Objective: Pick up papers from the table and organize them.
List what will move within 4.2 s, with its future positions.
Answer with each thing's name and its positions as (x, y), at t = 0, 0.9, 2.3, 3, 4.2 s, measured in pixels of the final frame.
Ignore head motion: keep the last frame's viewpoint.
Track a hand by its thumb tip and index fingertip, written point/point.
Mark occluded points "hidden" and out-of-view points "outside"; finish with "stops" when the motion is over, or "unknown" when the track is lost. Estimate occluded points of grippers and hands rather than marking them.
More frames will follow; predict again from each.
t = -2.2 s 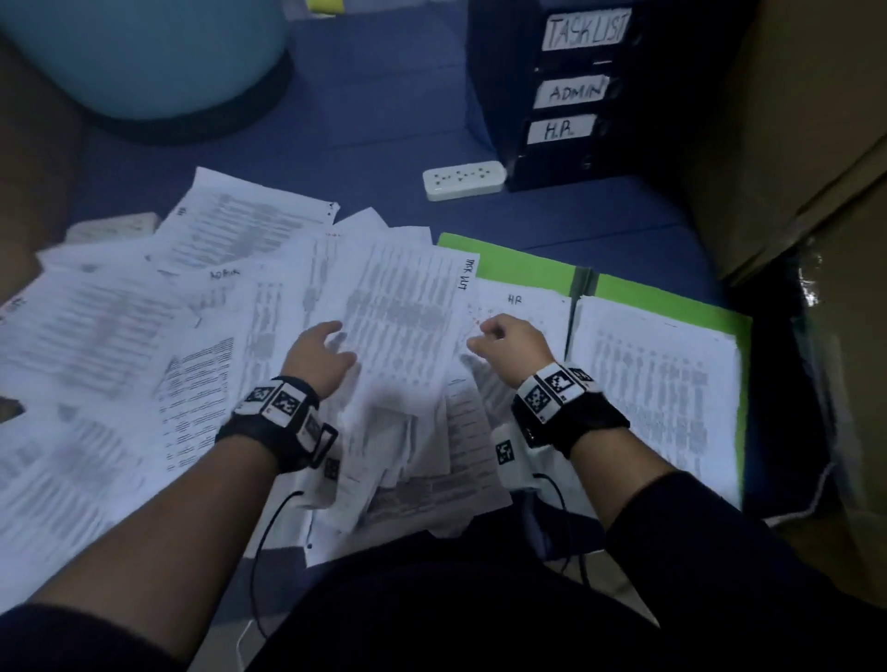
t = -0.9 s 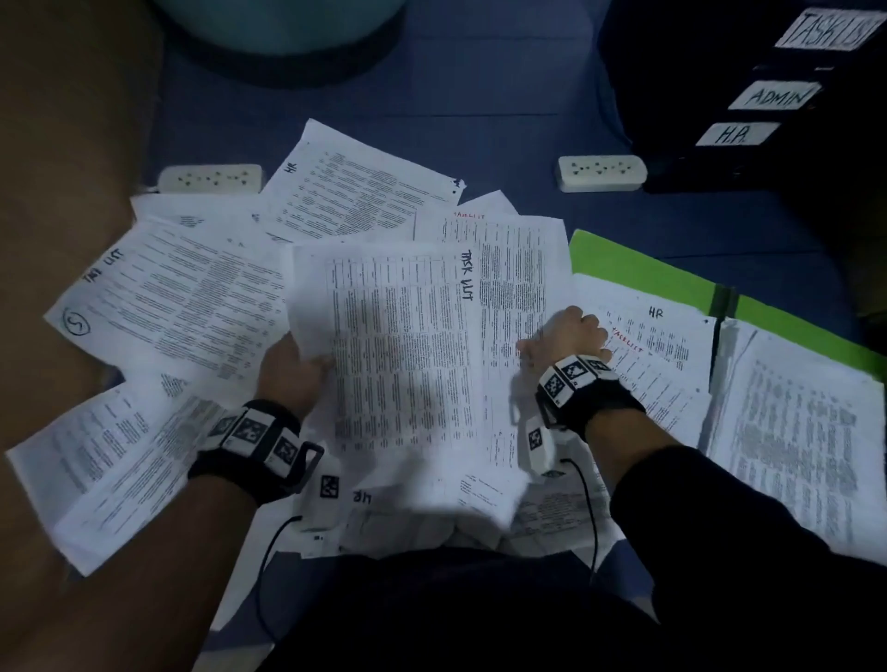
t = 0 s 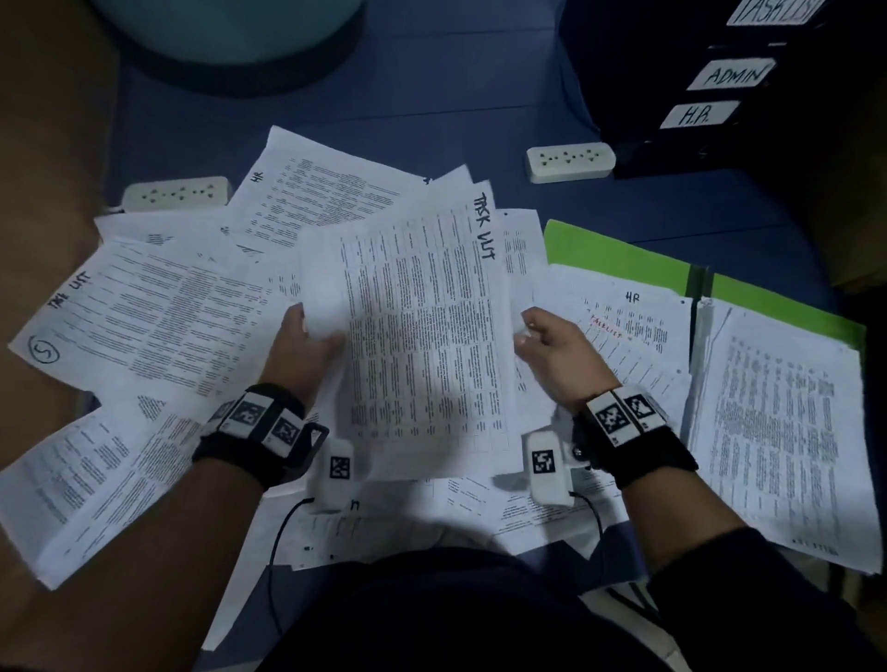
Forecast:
stack of papers headed TASK LIST: (413, 337) (360, 360) (368, 376) (337, 370) (371, 361)
left hand: (340, 332)/(327, 311) (291, 356)/(282, 331) (290, 367)/(294, 348) (259, 365)/(237, 343) (265, 331)/(274, 301)
right hand: (510, 333)/(515, 343) (461, 355)/(495, 332) (496, 356)/(505, 334) (446, 339)/(483, 331) (532, 305)/(523, 321)

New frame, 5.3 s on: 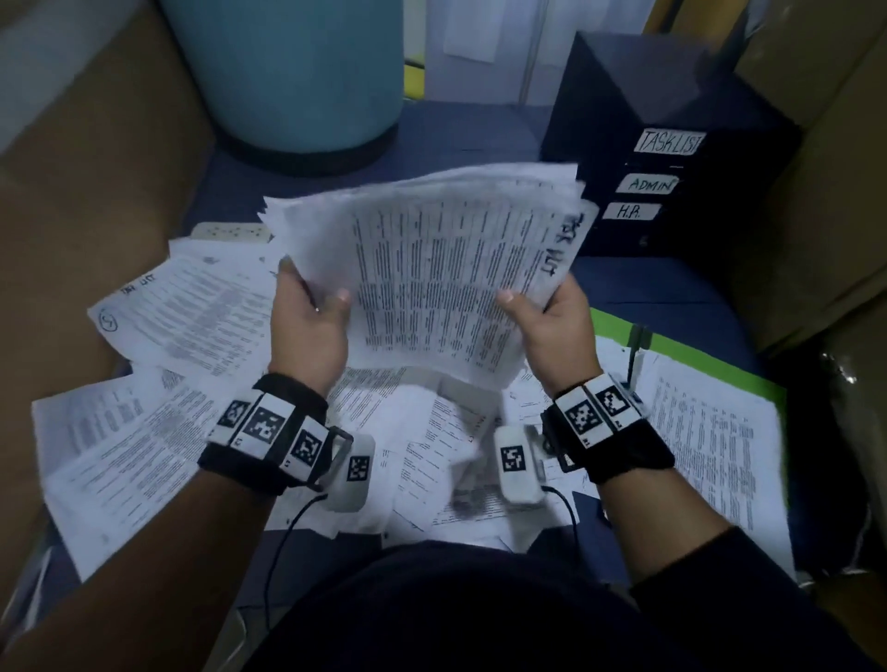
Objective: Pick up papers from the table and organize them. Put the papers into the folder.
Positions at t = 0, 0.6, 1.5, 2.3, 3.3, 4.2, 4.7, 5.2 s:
stack of papers headed TASK LIST: (432, 277) (426, 322) (683, 445) (705, 461) stops
stack of papers with HR at the top: hidden hidden (355, 360) (355, 360) (365, 365) (315, 390) (323, 359) (303, 388)
left hand: (344, 291)/(326, 260) (340, 341)/(336, 313) (635, 416)/(630, 397) (405, 374)/(399, 351) (303, 360)/(280, 331) (255, 370)/(258, 356) (266, 336)/(267, 341) (246, 359)/(227, 378)
right hand: (501, 292)/(511, 272) (497, 344)/(499, 331) (774, 478)/(779, 472) (522, 383)/(528, 378) (421, 374)/(431, 376) (461, 382)/(446, 384) (425, 345)/(418, 343) (413, 394)/(442, 378)

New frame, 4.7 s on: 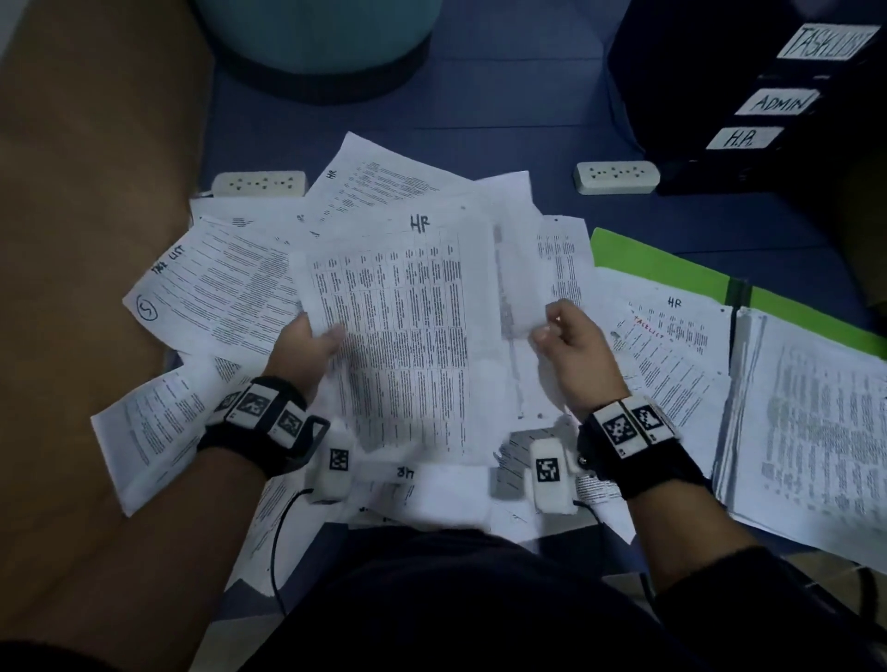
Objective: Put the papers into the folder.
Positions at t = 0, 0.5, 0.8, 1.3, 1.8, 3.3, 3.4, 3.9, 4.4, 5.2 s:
stack of papers with HR at the top: (402, 344) (376, 372) (388, 367) (407, 362) (401, 345) (342, 367) (341, 369) (383, 368) (468, 351) (578, 296)
left hand: (339, 323)/(340, 328) (315, 348)/(299, 372) (318, 339)/(319, 346) (335, 326)/(345, 327) (335, 333)/(325, 319) (271, 354)/(276, 337) (269, 353)/(273, 340) (297, 339)/(308, 321) (388, 324)/(398, 305) (505, 298)/(502, 273)
right hand: (531, 329)/(531, 330) (495, 372)/(526, 353) (555, 359)/(543, 365) (588, 330)/(580, 328) (507, 346)/(504, 353) (466, 381)/(501, 356) (487, 374)/(509, 351) (578, 326)/(567, 331) (665, 319)/(655, 316) (695, 295)/(700, 269)

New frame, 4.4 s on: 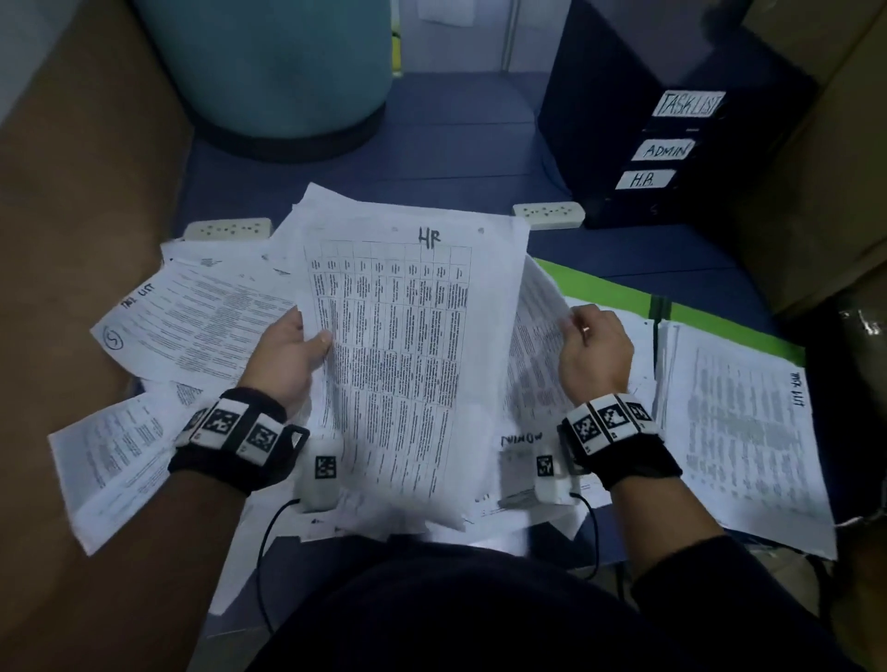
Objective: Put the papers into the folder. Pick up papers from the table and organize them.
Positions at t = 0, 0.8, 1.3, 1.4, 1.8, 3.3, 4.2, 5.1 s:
stack of papers with HR at the top: (409, 360) (481, 303) (466, 350) (463, 342) (474, 318) (736, 425) stops
stack of papers with upside-down HR label: hidden (532, 457) (532, 457) (532, 457) (532, 457) (532, 457) (291, 377) (291, 380)
left hand: (329, 333)/(338, 317) (424, 303)/(421, 282) (417, 361)/(404, 348) (407, 350)/(407, 336) (421, 348)/(425, 329) (414, 385)/(394, 366) (253, 384)/(247, 359) (252, 389)/(256, 368)
right hand: (573, 321)/(567, 320) (585, 295)/(585, 273) (552, 353)/(545, 325) (556, 343)/(550, 312) (574, 351)/(565, 337) (514, 401)/(526, 384) (419, 365)/(433, 358) (467, 351)/(454, 331)

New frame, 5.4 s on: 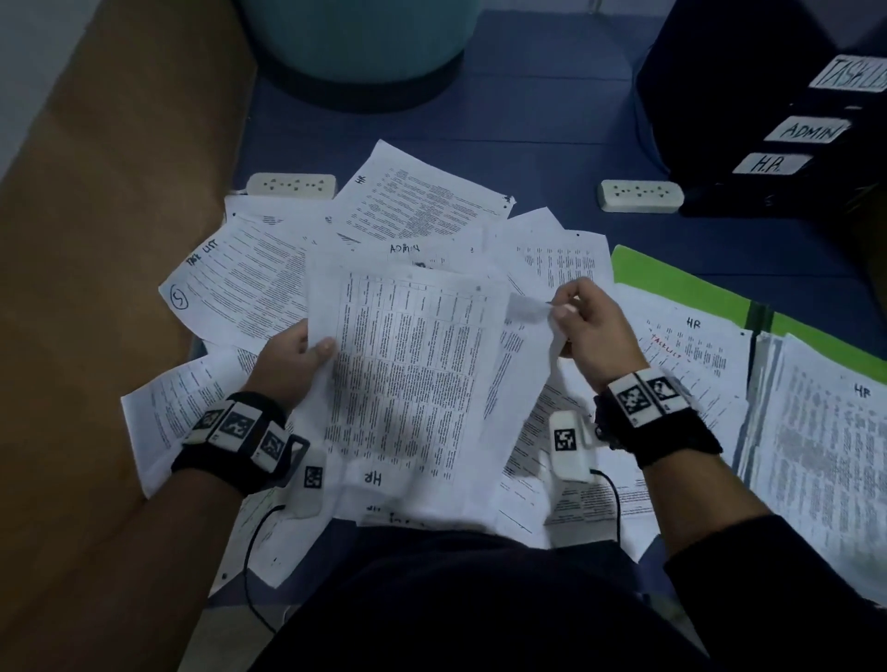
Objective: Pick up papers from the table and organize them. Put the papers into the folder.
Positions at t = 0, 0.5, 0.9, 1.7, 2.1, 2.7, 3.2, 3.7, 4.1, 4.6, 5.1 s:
stack of papers with upside-down HR label: (409, 377) (379, 377) (362, 379) (416, 373) (405, 375) (464, 315) (535, 330) (573, 294) (542, 319) (721, 369) (775, 453)
left hand: (329, 336)/(336, 324) (301, 343)/(302, 331) (282, 348)/(286, 328) (345, 326)/(350, 303) (332, 336)/(341, 309) (385, 297)/(405, 263) (459, 312)/(455, 288) (518, 330)/(513, 307) (495, 353)/(488, 322) (697, 371)/(704, 376) (777, 447)/(755, 410)
right hand: (560, 311)/(555, 310) (489, 330)/(511, 316) (504, 344)/(495, 334) (538, 367)/(556, 353) (575, 384)/(562, 383) (719, 344)/(711, 342) (675, 363)/(667, 364) (698, 338)/(715, 308) (651, 365)/(644, 346) (875, 421)/(870, 411) outside

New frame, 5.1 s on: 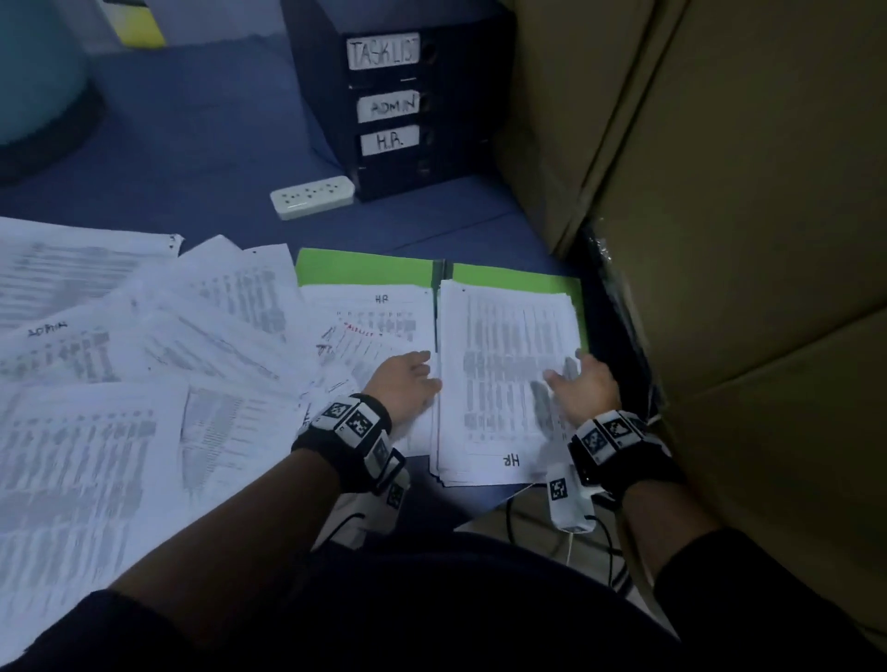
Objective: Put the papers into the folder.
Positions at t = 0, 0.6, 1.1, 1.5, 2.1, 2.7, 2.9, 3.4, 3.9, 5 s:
stack of papers with upside-down HR label: (507, 381) (533, 360) stops
stack of papers labeled ADMIN: (80, 485) (80, 485) (35, 510) outside outside outside outside outside outside outside
left hand: (429, 389)/(421, 361) (27, 477)/(19, 454) outside outside outside outside outside outside outside outside
right hand: (546, 370)/(575, 356) (185, 409)/(202, 379) (155, 396)/(142, 397) (40, 350)/(37, 360) (124, 443)/(149, 406) (132, 457)/(160, 415) (151, 452)/(164, 429) (59, 399)/(21, 400) (89, 399)/(152, 355) (150, 433)/(159, 385)

